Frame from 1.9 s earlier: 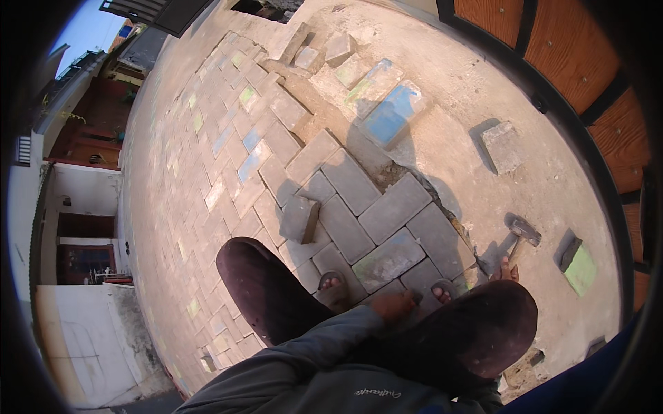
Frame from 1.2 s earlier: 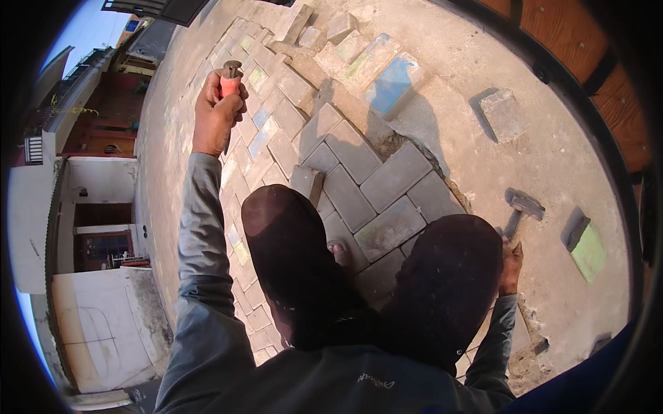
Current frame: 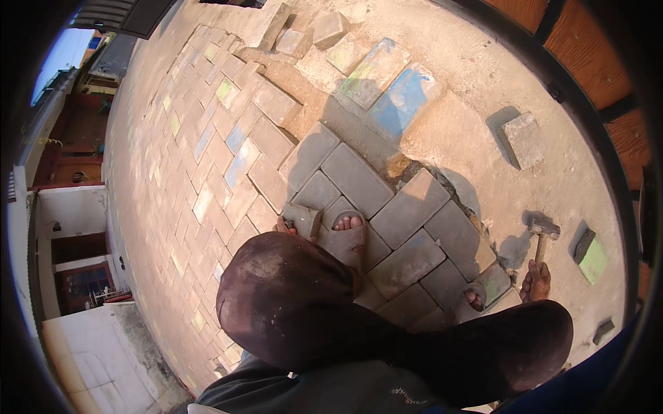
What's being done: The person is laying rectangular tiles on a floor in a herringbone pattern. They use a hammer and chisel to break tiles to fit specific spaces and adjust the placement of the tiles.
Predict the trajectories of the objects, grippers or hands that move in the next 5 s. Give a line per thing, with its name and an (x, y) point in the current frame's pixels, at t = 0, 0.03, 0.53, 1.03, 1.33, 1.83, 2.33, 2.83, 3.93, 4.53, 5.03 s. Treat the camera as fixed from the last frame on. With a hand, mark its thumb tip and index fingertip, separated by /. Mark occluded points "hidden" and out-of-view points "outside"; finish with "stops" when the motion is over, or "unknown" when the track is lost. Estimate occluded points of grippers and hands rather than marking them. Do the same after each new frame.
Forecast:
small sledgehammer with wooden handle: (543, 236) (544, 238) (528, 195) (488, 156) (470, 150) (460, 147) (469, 149) (478, 153) (477, 153) (477, 158) (482, 154)
blue-painted rectangular paver: (402, 101) (402, 101) (402, 101) (402, 101) (402, 101) (402, 101) (408, 107) (358, 111) (296, 97) (236, 150) (229, 153)
green-and-blue painted rectangular paver: (375, 73) (375, 73) (375, 73) (375, 73) (375, 73) (375, 73) (375, 73) (375, 73) (375, 73) (375, 73) (346, 74)
left hand: (311, 237)/(281, 218) (308, 238)/(279, 219) (296, 244)/(272, 226) (319, 208)/(309, 190) (352, 190)/(342, 175) (405, 129)/(374, 117) (443, 126)/(411, 83) (377, 140)/(353, 101) (307, 117)/(284, 88) (255, 165)/(242, 152) (396, 112)/(364, 98)
right hand: (532, 260)/(533, 269) (533, 261)/(535, 270) (534, 228)/(540, 238) (517, 173)/(526, 181) (500, 157)/(510, 158) (480, 146)/(487, 145) (494, 144)/(504, 150) (504, 150)/(515, 158) (501, 150)/(515, 161) (503, 158)/(515, 178) (500, 157)/(513, 175)

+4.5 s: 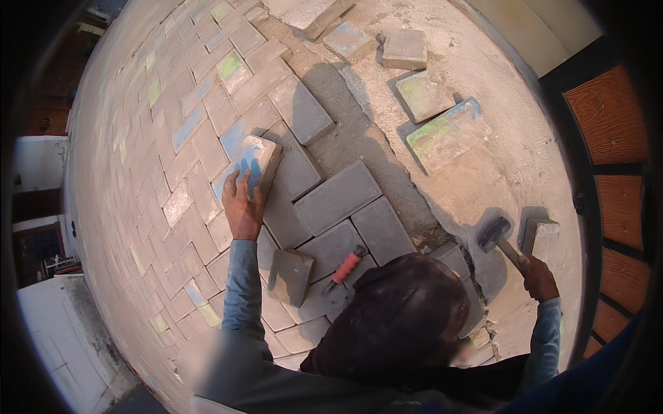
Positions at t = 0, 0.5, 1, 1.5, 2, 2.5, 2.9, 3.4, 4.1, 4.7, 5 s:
small sledgehammer with wooden handle: (501, 242) (507, 241) (506, 242) (503, 246) (496, 243) (503, 152) (437, 63) hidden (409, 73) (401, 74) (460, 141)
chisel with red grip: (344, 270) (344, 270) (351, 260) (329, 168) (376, 89) (382, 97) (380, 93) (377, 98) (386, 94) (386, 93) (358, 135)
green-and-blue painted rectangular paver: (449, 137) (444, 142) (428, 176) stops
left hand: (266, 188)/(252, 168) (456, 185)/(423, 150) (358, 267)/(351, 255) (343, 171)/(340, 162) (389, 95)/(383, 81) (393, 105)/(389, 94) (388, 103)/(386, 94) (393, 105)/(389, 95) (402, 104)/(395, 98) (399, 108)/(396, 99) (369, 135)/(366, 123)
right hand: (526, 256)/(525, 269) (525, 255)/(525, 267) (524, 254)/(524, 271) (511, 261)/(509, 271) (491, 264)/(487, 270) (496, 191)/(489, 192) (427, 109)/(445, 108) (562, 24)/(538, 42) (421, 115)/(435, 112) (421, 121)/(442, 118) (454, 183)/(458, 183)

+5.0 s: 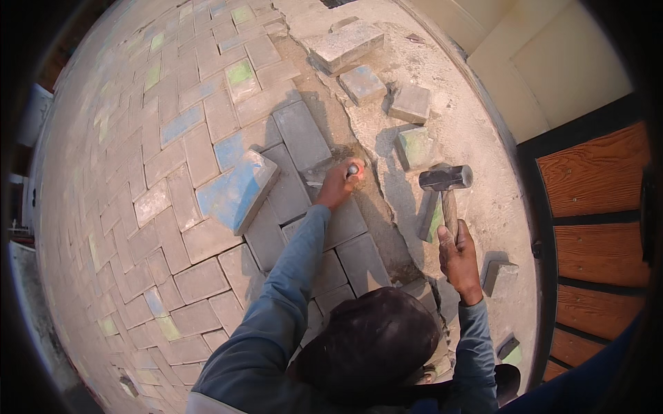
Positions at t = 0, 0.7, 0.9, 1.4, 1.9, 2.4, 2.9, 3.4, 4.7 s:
small sledgehammer with wooden handle: (448, 193) (603, 174) (459, 156) (622, 220) (630, 161) (476, 88) (410, 134) (410, 158) (433, 138)
chisel with red grip: (354, 173) (388, 156) (397, 152) (392, 155) (380, 155) (378, 158) (384, 154) stops
left hand: (360, 174)/(359, 163) (393, 165)/(394, 159) (401, 162)/(399, 156) (401, 166)/(397, 158) (384, 165)/(383, 158) stops
right hand: (439, 227)/(439, 227) (551, 193)/(534, 193) (450, 190)/(458, 188) (527, 178)/(521, 178) (570, 156)/(550, 167) (461, 150)/(459, 165) (414, 183)/(425, 181) (411, 197)/(421, 191) (421, 186)/(426, 188)

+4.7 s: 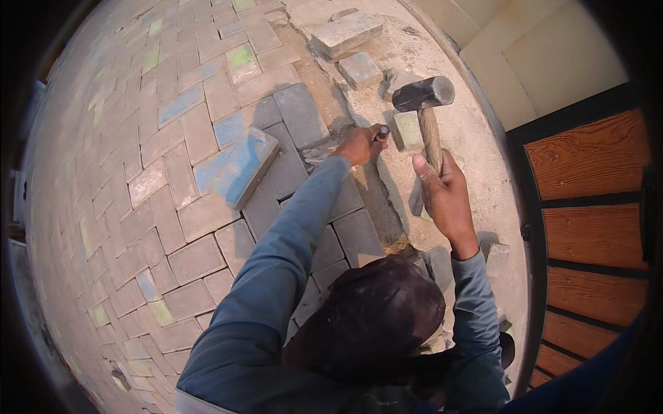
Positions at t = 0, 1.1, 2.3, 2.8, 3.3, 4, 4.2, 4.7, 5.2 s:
small sledgehammer with wooden handle: (427, 114) (406, 152) (459, 213) (468, 212) (462, 209) stops
chisel with red grip: (380, 137) (380, 143) (309, 151) (312, 201) (315, 241) stops
handful of broken concrete fragments: (318, 154) (318, 154) (318, 154) (318, 154) (342, 155) (338, 147) (345, 145) (340, 148) (338, 166)
left hand: (382, 146)/(379, 139) (384, 150)/(386, 140) (313, 146)/(311, 143) (321, 214)/(315, 202) (319, 158)/(322, 150) (326, 157)/(321, 142) (340, 156)/(327, 137) (334, 155)/(328, 146) (312, 163)/(329, 161)
right hand: (417, 155)/(421, 160) (407, 183)/(415, 183) (446, 235)/(448, 247) (458, 231)/(465, 236) (448, 232)/(458, 231) stops

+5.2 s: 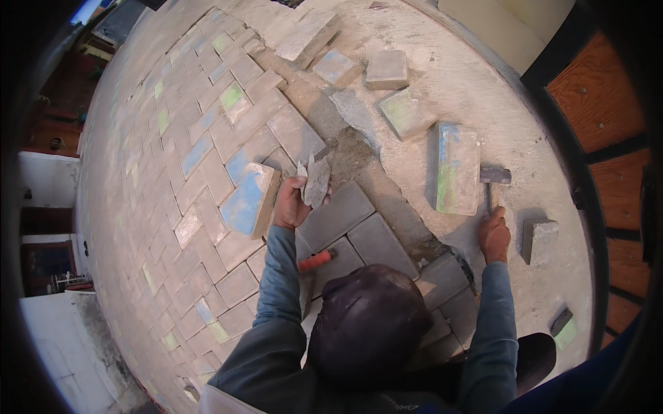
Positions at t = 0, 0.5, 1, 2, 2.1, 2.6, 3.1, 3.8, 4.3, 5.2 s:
small sledgehammer with wooden handle: (495, 184) (496, 186) (470, 177) (479, 184) (490, 189) (494, 184) (491, 185) (489, 188) (483, 189) (494, 188)
blue-painted rectangular paver: (250, 200) (250, 200) (250, 200) (250, 200) (255, 203) (282, 183) (339, 153) stops
handful of broken concrete fragments: (315, 180) (271, 250) (428, 189) hidden hidden hidden hidden hidden hidden hidden
left hand: (301, 180)/(323, 171) (259, 242)/(274, 230) (450, 174)/(440, 183) (250, 169)/(231, 150) (260, 195)/(230, 173) (294, 192)/(261, 159) (350, 170)/(328, 129) (349, 178)/(331, 134) (347, 177)/(325, 137) (360, 173)/(339, 125)
right hand: (485, 215)/(497, 212) (486, 209)/(492, 209) (464, 208)/(472, 202) (474, 218)/(485, 208) (482, 222)/(492, 212) (485, 218)/(495, 211) (484, 220)/(493, 213) (482, 223)/(491, 218) (477, 217)/(488, 220) (484, 215)/(494, 219)

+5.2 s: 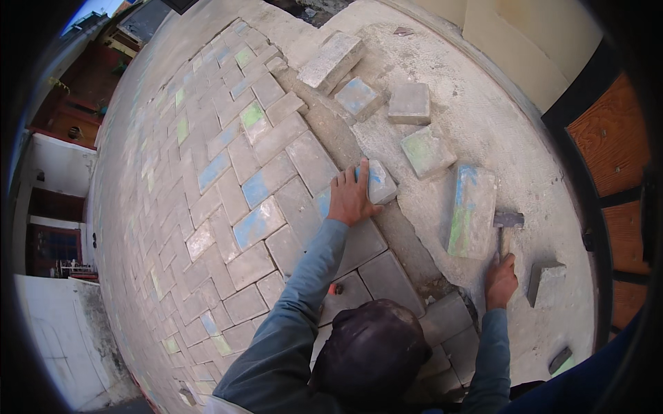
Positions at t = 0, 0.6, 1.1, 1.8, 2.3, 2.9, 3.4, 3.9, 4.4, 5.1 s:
small sledgehammer with wooden handle: (508, 230) (507, 226) (518, 233) (527, 225) (542, 311) (537, 330) (538, 333) (534, 323) (535, 327) (530, 348)
gray half paver: (302, 325) (302, 325) (302, 325) (302, 325) (302, 325) (305, 311) (308, 298) (411, 334) stops
left hand: (378, 210)/(361, 160) (383, 206)/(362, 160) (240, 241)/(229, 235) (241, 245)/(231, 237) (236, 237)/(225, 230) (312, 299)/(315, 268) (329, 298)/(325, 248) (413, 324)/(434, 286) (361, 207)/(346, 163) (369, 212)/(356, 163)
right hand: (496, 256)/(505, 260) (498, 254)/(507, 256) (506, 261)/(515, 262) (531, 251)/(541, 243) (547, 339)/(558, 335) (540, 349)/(548, 343) (543, 352)/(549, 346) (541, 341)/(551, 333) (539, 347)/(547, 342) (533, 371)/(542, 357)

